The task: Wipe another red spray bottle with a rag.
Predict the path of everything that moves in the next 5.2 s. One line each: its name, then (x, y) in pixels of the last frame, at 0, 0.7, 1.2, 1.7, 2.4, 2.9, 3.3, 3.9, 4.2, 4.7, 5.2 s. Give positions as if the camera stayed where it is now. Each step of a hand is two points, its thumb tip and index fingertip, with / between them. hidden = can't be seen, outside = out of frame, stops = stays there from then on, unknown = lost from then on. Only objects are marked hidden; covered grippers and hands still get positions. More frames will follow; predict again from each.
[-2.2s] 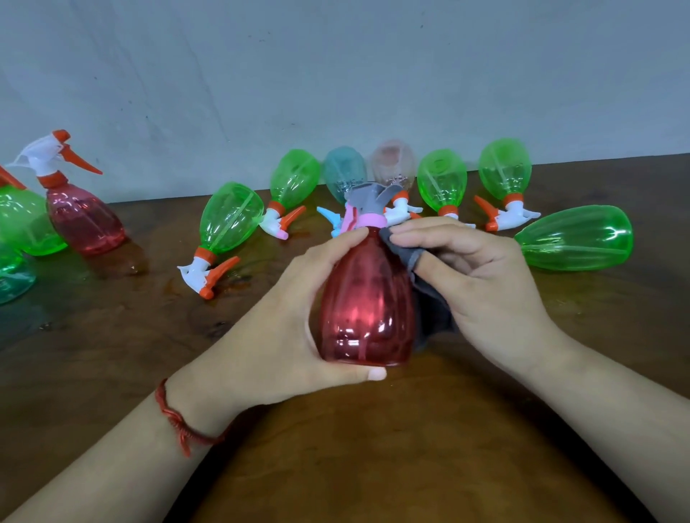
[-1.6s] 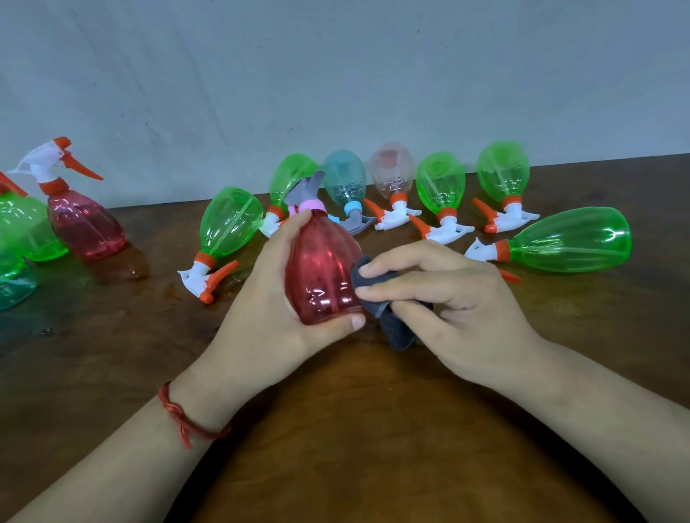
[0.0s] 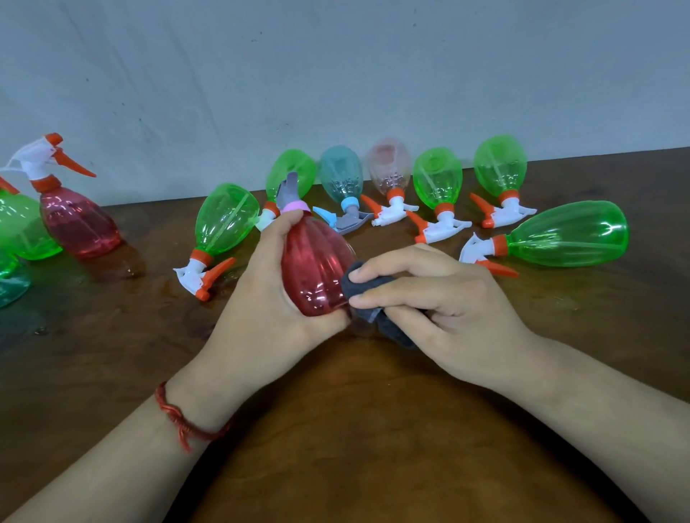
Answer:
red spray bottle with gray and pink sprayer: (316, 257) (321, 260) (324, 263) (357, 295) (319, 260) (366, 286) (365, 293) (320, 260) (330, 269) (348, 284) (332, 272)
dark gray rag: (375, 302) (379, 303) (382, 303) (412, 288) (375, 301) (420, 271) (415, 273) (391, 302) (395, 298) (403, 291) (395, 300)

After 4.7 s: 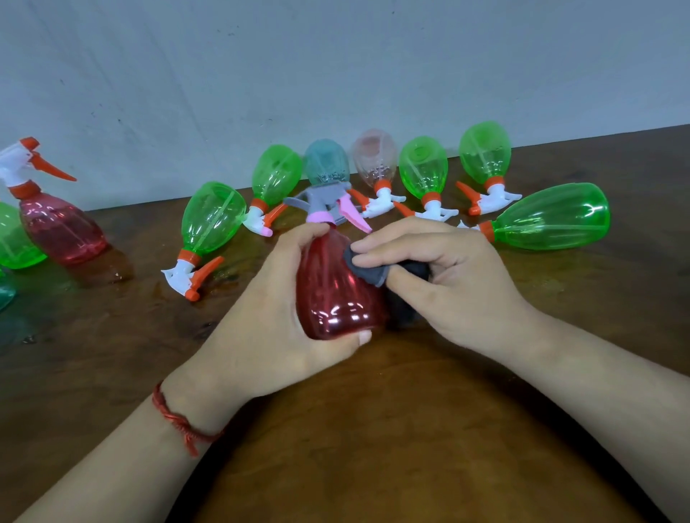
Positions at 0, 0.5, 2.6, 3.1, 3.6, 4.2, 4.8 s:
red spray bottle with gray and pink sprayer: (335, 276) (319, 265) hidden (301, 243) (361, 263) (326, 247) (339, 248)
dark gray rag: (389, 280) (382, 289) hidden hidden (412, 267) (389, 269) (399, 274)
left hand: (340, 274)/(355, 298) (363, 324)/(314, 222) unknown

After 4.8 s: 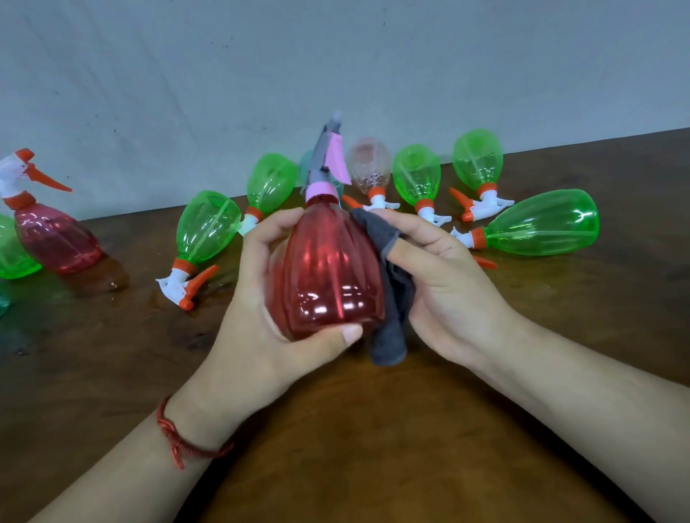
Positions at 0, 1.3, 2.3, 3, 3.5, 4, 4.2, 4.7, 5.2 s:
red spray bottle with gray and pink sprayer: (329, 258) (340, 273) (285, 259) (289, 250) (292, 243) (301, 261) (319, 269) (310, 265) (323, 268)
dark gray rag: (390, 283) (397, 274) hidden hidden hidden (382, 285) (386, 287) (380, 295) (378, 279)
left hand: (360, 325)/(305, 223) (363, 339)/(331, 226) (280, 231)/(303, 231) unknown

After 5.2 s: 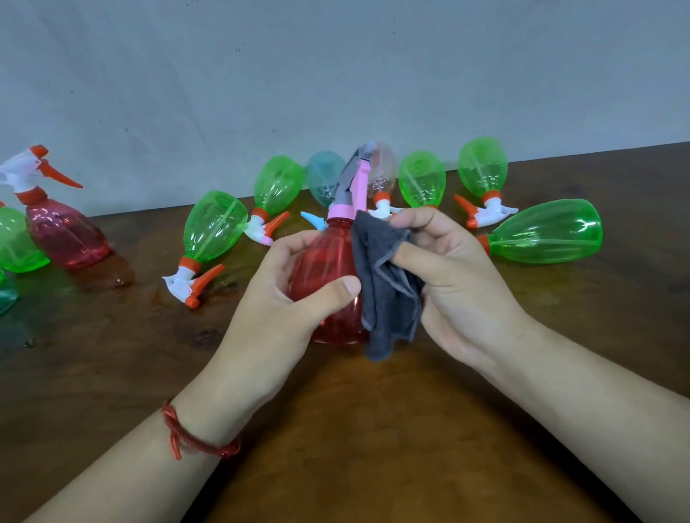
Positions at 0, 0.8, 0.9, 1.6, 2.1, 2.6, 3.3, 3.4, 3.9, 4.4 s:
red spray bottle with gray and pink sprayer: (330, 270) (330, 264) (334, 266) (348, 273) (347, 276) (333, 268) (330, 266) (344, 274) (336, 268) (325, 261)
dark gray rag: (384, 281) (406, 266) (433, 223) (414, 213) (407, 218) (395, 236) (415, 240) (416, 236) (401, 251) (392, 285)
left hand: (356, 288)/(331, 243) (375, 316)/(329, 228) (373, 322)/(335, 227) (377, 326)/(347, 232) (374, 327)/(345, 238) (369, 317)/(331, 231) (360, 315)/(331, 228) (370, 324)/(346, 237) (373, 305)/(330, 226) (355, 289)/(310, 222)
right hand: (381, 249)/(394, 231) (391, 241)/(387, 217) (426, 199)/(428, 176) (413, 210)/(396, 180) (408, 224)/(387, 195) (403, 242)/(376, 222) (416, 225)/(393, 200) (416, 223)/(394, 198) (405, 235)/(385, 210) (381, 255)/(367, 232)

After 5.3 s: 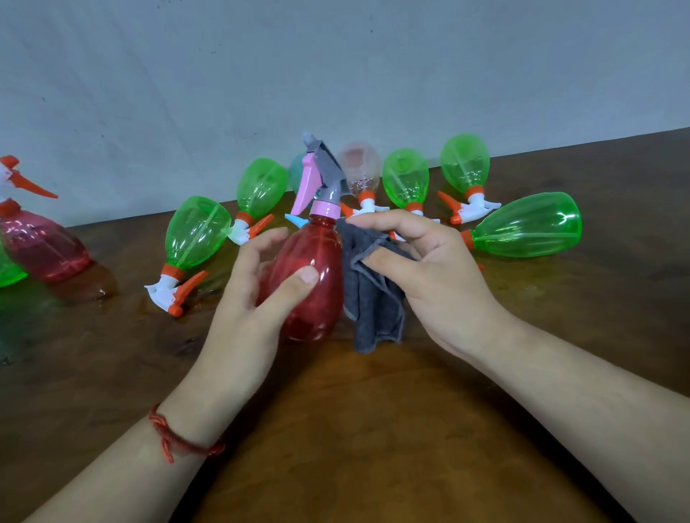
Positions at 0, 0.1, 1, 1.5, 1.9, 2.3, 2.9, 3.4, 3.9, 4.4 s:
red spray bottle with gray and pink sprayer: (310, 264) (310, 269) (334, 288) (329, 273) (324, 278) (323, 283) (323, 280) (313, 274) (330, 289) (329, 289)
dark gray rag: (372, 286) (369, 288) (384, 240) (403, 233) (382, 263) (388, 246) (427, 223) (411, 239) (425, 212) (380, 200)
left hand: (316, 270)/(299, 234) (305, 269)/(306, 242) (357, 311)/(333, 245) (355, 309)/(326, 241) (355, 304)/(324, 244) (332, 296)/(316, 248) (321, 294)/(315, 247) (302, 286)/(307, 241) (340, 307)/(328, 251) (336, 298)/(326, 249)
right hand: (365, 255)/(354, 227) (362, 258)/(350, 229) (385, 230)/(365, 210) (407, 216)/(385, 192) (389, 231)/(364, 210) (395, 236)/(360, 221) (444, 196)/(422, 165) (423, 214)/(390, 190) (446, 196)/(414, 164) (392, 248)/(348, 234)

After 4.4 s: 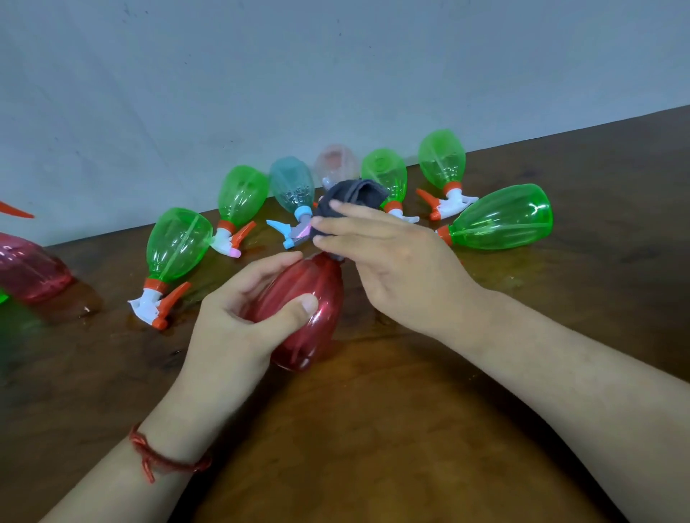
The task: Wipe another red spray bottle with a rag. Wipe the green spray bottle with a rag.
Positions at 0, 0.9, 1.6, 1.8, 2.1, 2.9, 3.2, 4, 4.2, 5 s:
red spray bottle with gray and pink sprayer: (305, 293) (269, 244) outside outside outside outside stops
dark gray rag: (351, 203) (351, 309) (67, 375) outside (6, 349) (20, 330) (154, 340) (219, 352) (227, 342) (269, 295)
left hand: (311, 302)/(301, 254) (258, 254)/(242, 223) outside outside outside outside (70, 282)/(51, 257) (231, 277)/(243, 276) (240, 264)/(206, 236) (255, 275)/(250, 251)
right hand: (367, 248)/(322, 237) (357, 283)/(303, 234) (25, 331)/outside outside outside (7, 292)/outside (128, 276)/(99, 269) (232, 282)/(221, 240) (230, 291)/(222, 247) (267, 251)/(250, 243)

